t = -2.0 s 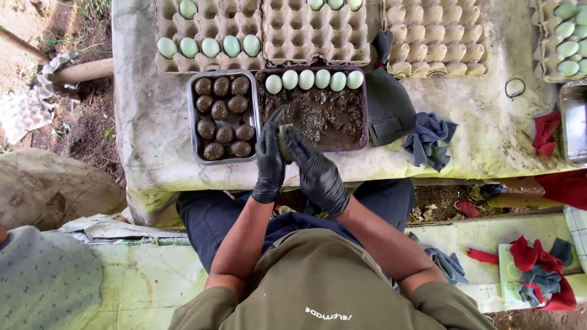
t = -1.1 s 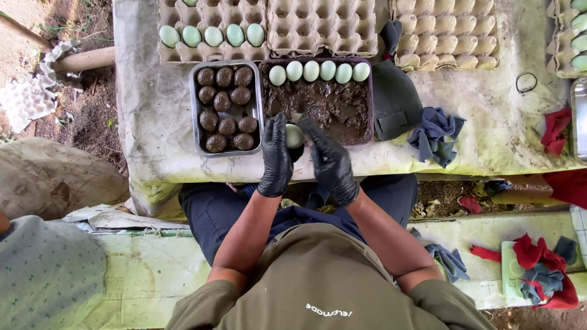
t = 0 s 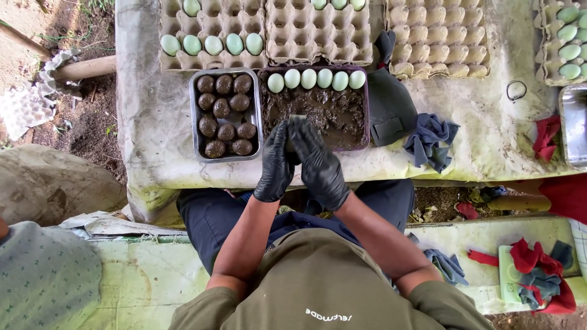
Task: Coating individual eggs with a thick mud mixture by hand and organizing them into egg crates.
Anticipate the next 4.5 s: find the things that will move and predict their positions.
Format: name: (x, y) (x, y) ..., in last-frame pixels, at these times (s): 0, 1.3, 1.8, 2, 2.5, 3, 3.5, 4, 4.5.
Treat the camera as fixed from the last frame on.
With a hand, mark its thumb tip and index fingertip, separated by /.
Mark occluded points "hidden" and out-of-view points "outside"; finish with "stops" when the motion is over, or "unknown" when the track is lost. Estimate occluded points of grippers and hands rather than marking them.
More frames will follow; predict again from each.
pale green duck egg: hidden (278, 129) (272, 128) (283, 136) (271, 130) (271, 131) (288, 141) (280, 136) (283, 137)
small piece of sandpaper: (297, 121) (283, 144) (279, 147) (303, 108) (287, 144) (292, 140) (299, 127) (306, 113) (281, 124)
left hand: (285, 122)/(288, 122) (268, 105)/(277, 114) (259, 108)/(271, 113) (275, 112)/(283, 120) (247, 106)/(272, 117) (260, 104)/(276, 114) (276, 118)/(279, 117) (263, 112)/(278, 120) (269, 116)/(279, 117)
right hand: (306, 149)/(289, 132) (302, 168)/(279, 156) (299, 172)/(274, 160) (322, 134)/(301, 112) (314, 163)/(294, 146) (314, 160)/(295, 147) (286, 127)/(283, 114) (309, 122)/(304, 107) (289, 141)/(281, 122)

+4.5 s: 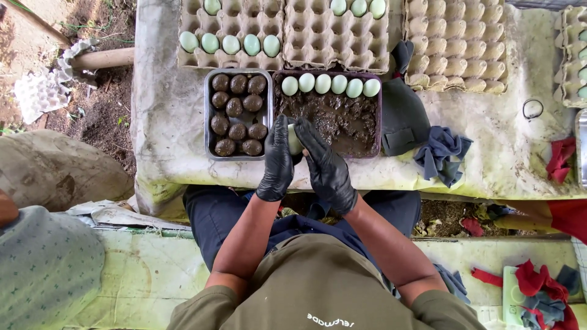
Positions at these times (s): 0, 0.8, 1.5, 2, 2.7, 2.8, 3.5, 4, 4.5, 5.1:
pale green duck egg: (293, 139) (302, 146) (291, 128) (288, 127) (285, 137) (286, 140) (290, 140) (293, 141) (299, 148) (307, 141)
small piece of sandpaper: (293, 127) (293, 126) (293, 125) (289, 142) (299, 147) (314, 139) (307, 136) (302, 135) (298, 127) (308, 126)
left hand: (281, 118)/(290, 120) (296, 116)/(309, 123) (286, 107)/(293, 115) (277, 107)/(289, 116) (268, 110)/(287, 122) (267, 111)/(291, 124) (298, 127)/(296, 100) (281, 110)/(289, 101) (284, 116)/(291, 99) (308, 141)/(298, 117)
right hand: (300, 145)/(294, 125) (319, 129)/(310, 110) (302, 161)/(291, 139) (298, 166)/(284, 146) (312, 167)/(303, 146) (323, 159)/(314, 136) (313, 158)/(288, 144) (309, 167)/(292, 150) (312, 154)/(295, 133) (316, 148)/(316, 137)

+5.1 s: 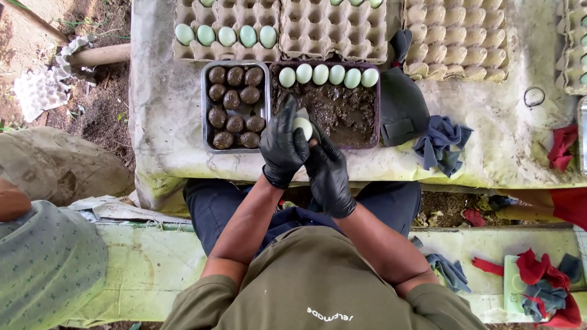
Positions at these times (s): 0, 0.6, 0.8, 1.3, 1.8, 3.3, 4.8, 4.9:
pale green duck egg: (301, 129) (290, 124) (296, 130) (300, 135) hidden (299, 133) (291, 121) (295, 123)
small piece of sandpaper: (302, 115) (317, 118) (300, 109) (299, 111) (300, 117) hidden (327, 104) (318, 96)
left hand: (302, 129)/(292, 105) (275, 106)/(269, 80) (279, 100)/(287, 87) (290, 108)/(292, 91) (283, 104)/(293, 110) (286, 103)/(304, 108) (279, 100)/(290, 111) (283, 101)/(299, 115)
right hand: (310, 136)/(311, 125) (324, 133)/(323, 115) (307, 137)/(299, 116) (313, 138)/(299, 115) (310, 151)/(290, 133) (317, 122)/(309, 101) (333, 113)/(328, 100) (323, 109)/(317, 94)

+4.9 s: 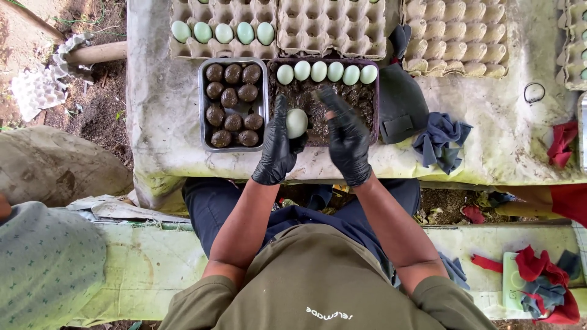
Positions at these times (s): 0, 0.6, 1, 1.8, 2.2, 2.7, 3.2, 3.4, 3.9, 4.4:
pale green duck egg: (295, 123) (302, 134) (294, 126) (302, 132) (301, 133) (304, 134) (300, 133) (299, 136) stops
small piece of sandpaper: (318, 95) (321, 108) (323, 115) (313, 117) (308, 118) (312, 119) (316, 120) (316, 120) (316, 120) (289, 149)
left hand: (283, 100)/(299, 114) (299, 105)/(307, 118) (294, 100)/(296, 111) (298, 111)/(305, 107) (301, 117)/(304, 107) (300, 122)/(305, 119) (286, 112)/(298, 116) (282, 112)/(301, 118) (287, 117)/(297, 119) (279, 118)/(290, 125)
right hand: (324, 109)/(318, 94) (325, 118)/(316, 103) (335, 138)/(333, 121) (314, 140)/(302, 124) (315, 144)/(301, 130) (328, 134)/(313, 119) (336, 139)/(315, 120) (328, 140)/(308, 127) (341, 136)/(318, 113) (332, 138)/(312, 117)

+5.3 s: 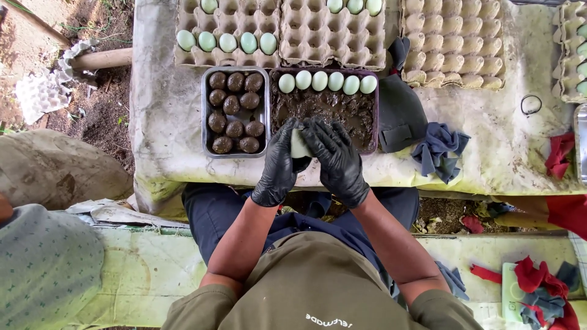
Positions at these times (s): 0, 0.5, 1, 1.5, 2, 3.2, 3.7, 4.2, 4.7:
pale green duck egg: (300, 143) (294, 145) (289, 142) (288, 132) (280, 134) (297, 146) (298, 144) (293, 140) (291, 138)
small piece of sandpaper: (299, 145) (312, 124) (323, 118) (294, 145) (293, 147) (307, 146) (309, 144) (296, 138) (294, 140)
left hand: (295, 118)/(301, 123) (282, 120)/(302, 127) (273, 117)/(294, 127) (276, 113)/(286, 121) (261, 115)/(279, 122) (296, 120)/(301, 123) (293, 114)/(303, 126) (289, 106)/(298, 116) (287, 110)/(295, 122)
right hand: (324, 148)/(300, 129) (332, 139)/(316, 116) (334, 136)/(327, 122) (311, 159)/(293, 143) (306, 165)/(295, 147) (309, 145)/(303, 126) (305, 140)/(297, 119) (304, 144)/(294, 125) (301, 148)/(289, 130)

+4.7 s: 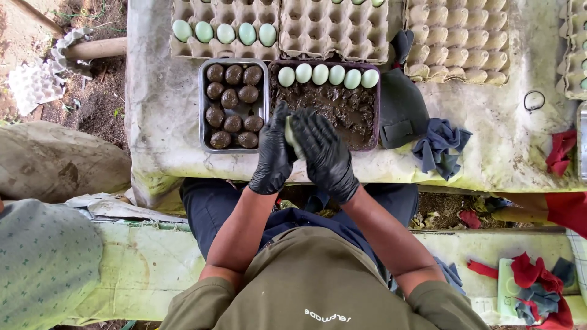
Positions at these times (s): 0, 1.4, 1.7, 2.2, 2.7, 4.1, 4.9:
pale green duck egg: (291, 134) (299, 144) (303, 143) (295, 144) (281, 128) (295, 145) (278, 128)
small piece of sandpaper: (293, 137) (309, 139) (309, 124) (301, 148) (290, 157) hidden hidden
left hand: (286, 104)/(295, 117) (302, 123)/(307, 126) (299, 121)/(304, 123) (302, 114)/(301, 120) (275, 106)/(284, 115) (282, 127)/(295, 130) (266, 102)/(276, 109)
right hand: (301, 145)/(288, 125) (311, 144)/(305, 126) (319, 142)/(311, 121) (310, 156)/(299, 134) (300, 160)/(286, 141) (314, 144)/(296, 123) (316, 170)/(302, 150)

